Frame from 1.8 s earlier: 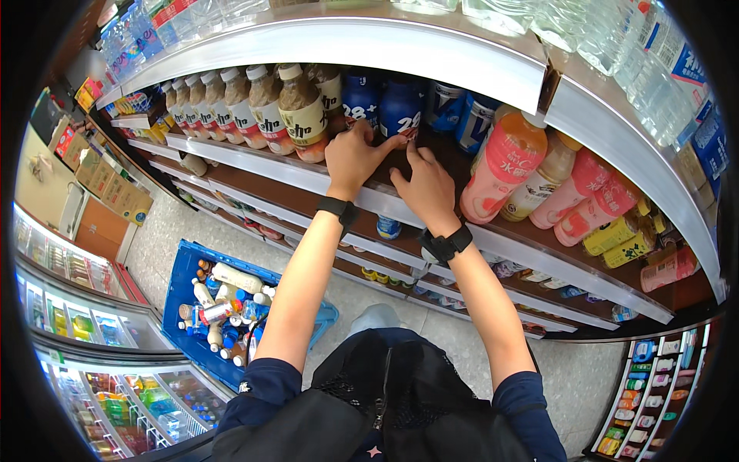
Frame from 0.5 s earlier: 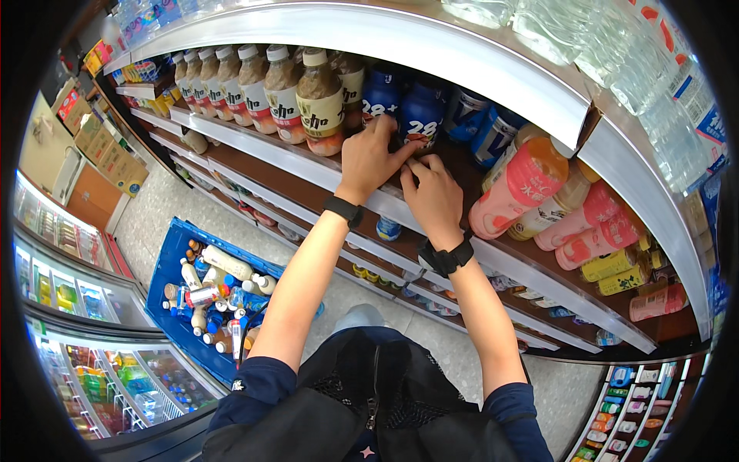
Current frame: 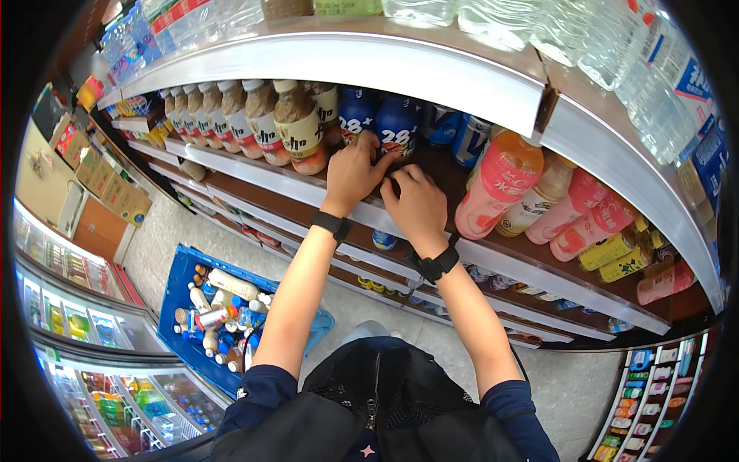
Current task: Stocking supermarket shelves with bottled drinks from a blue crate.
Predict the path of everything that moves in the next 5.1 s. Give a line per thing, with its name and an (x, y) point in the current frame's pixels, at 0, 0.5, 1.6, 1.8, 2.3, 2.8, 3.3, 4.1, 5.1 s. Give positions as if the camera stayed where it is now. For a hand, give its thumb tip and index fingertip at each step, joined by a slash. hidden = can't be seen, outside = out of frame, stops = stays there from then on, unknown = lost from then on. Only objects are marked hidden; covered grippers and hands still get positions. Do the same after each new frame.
left hand: (398, 151)/(375, 144) (400, 146)/(376, 137) (395, 151)/(373, 110) (398, 157)/(382, 109) (394, 152)/(373, 105) (389, 152)/(371, 105) (377, 149)/(350, 110) (390, 170)/(376, 177) (380, 170)/(365, 183)
right hand: (388, 177)/(397, 178) (397, 174)/(419, 142) (390, 178)/(413, 151) (388, 178)/(412, 152) (388, 178)/(408, 153) (387, 180)/(399, 173) (387, 181)/(399, 172) (388, 183)/(398, 168) (386, 187)/(398, 179)

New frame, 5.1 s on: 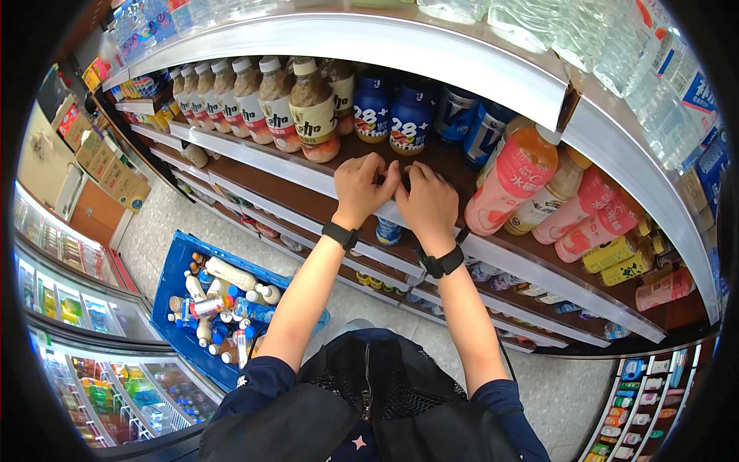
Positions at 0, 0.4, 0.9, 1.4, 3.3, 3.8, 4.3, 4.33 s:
right hand: (399, 178)/(411, 171) (399, 180)/(410, 172) (430, 204)/(424, 205) (480, 308)/(472, 303) outside outside (479, 459)/outside (479, 459)/outside

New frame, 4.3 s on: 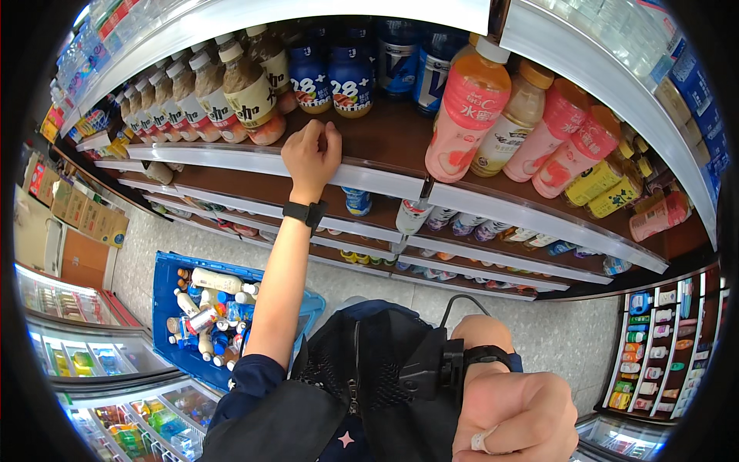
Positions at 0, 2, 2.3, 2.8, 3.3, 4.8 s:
right hand: (478, 454)/(482, 457) (418, 318)/(420, 293) outside outside (511, 459)/(517, 458) (528, 355)/(541, 376)

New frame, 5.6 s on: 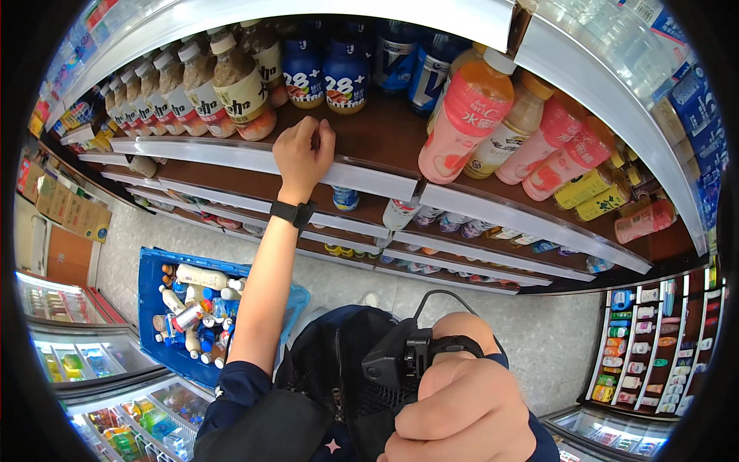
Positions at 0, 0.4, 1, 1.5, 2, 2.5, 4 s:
left hand: (324, 118)/(315, 138) (266, 253)/(265, 252) (245, 340)/(238, 337) (244, 345)/(237, 342) stops
right hand: outside outside outside (129, 460)/outside (130, 459)/(127, 461) (126, 459)/(120, 459) (110, 445)/(107, 439)

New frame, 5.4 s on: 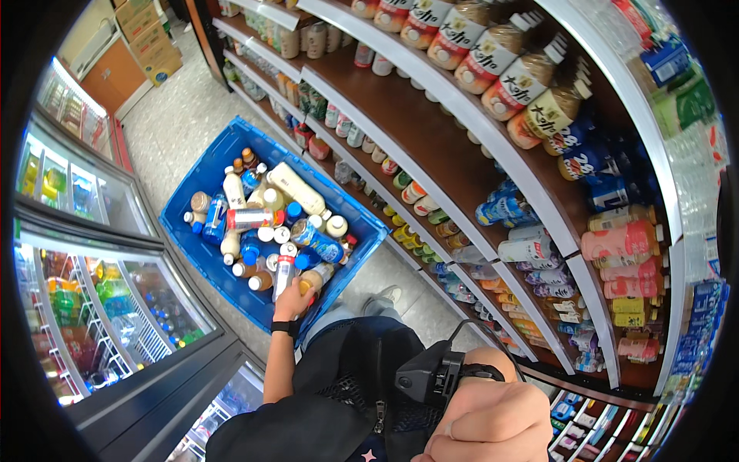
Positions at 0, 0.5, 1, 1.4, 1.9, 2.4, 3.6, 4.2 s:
left hand: (313, 286)/(300, 275) (299, 284)/(290, 278) (284, 278)/(278, 274) (282, 280)/(276, 278) (282, 282)/(275, 279) (284, 282)/(276, 278) (307, 339)/(298, 332) (369, 409)/(364, 396)
right hand: outside outside/(337, 459) outside/(296, 448) outside/(313, 458) outside/(332, 458) (361, 289)/(367, 276) (462, 398)/(463, 399) (416, 427)/(412, 429)

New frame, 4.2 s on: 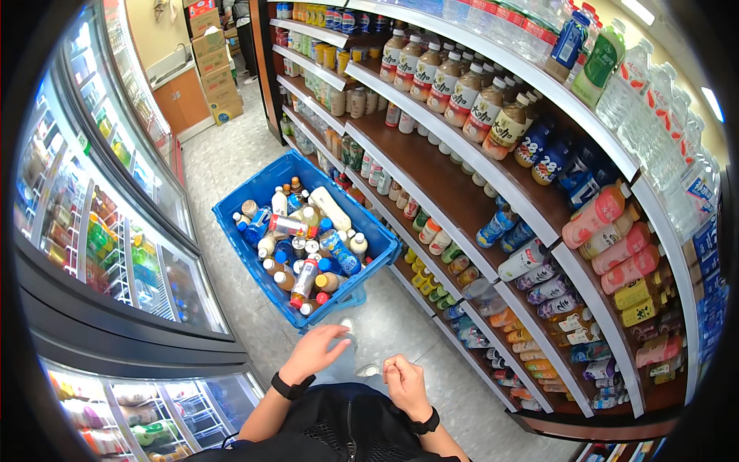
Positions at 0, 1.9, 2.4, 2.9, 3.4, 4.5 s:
left hand: (348, 341)/(346, 327) (179, 189)/(173, 190) (211, 154)/(207, 153) (213, 131)/(215, 131) (203, 107)/(204, 106) (279, 74)/(282, 73)
right hand: (392, 361)/(388, 367) (204, 190)/(202, 197) (253, 159)/(253, 163) (231, 149)/(232, 155) (253, 145)/(251, 149) (275, 151)/(277, 163)

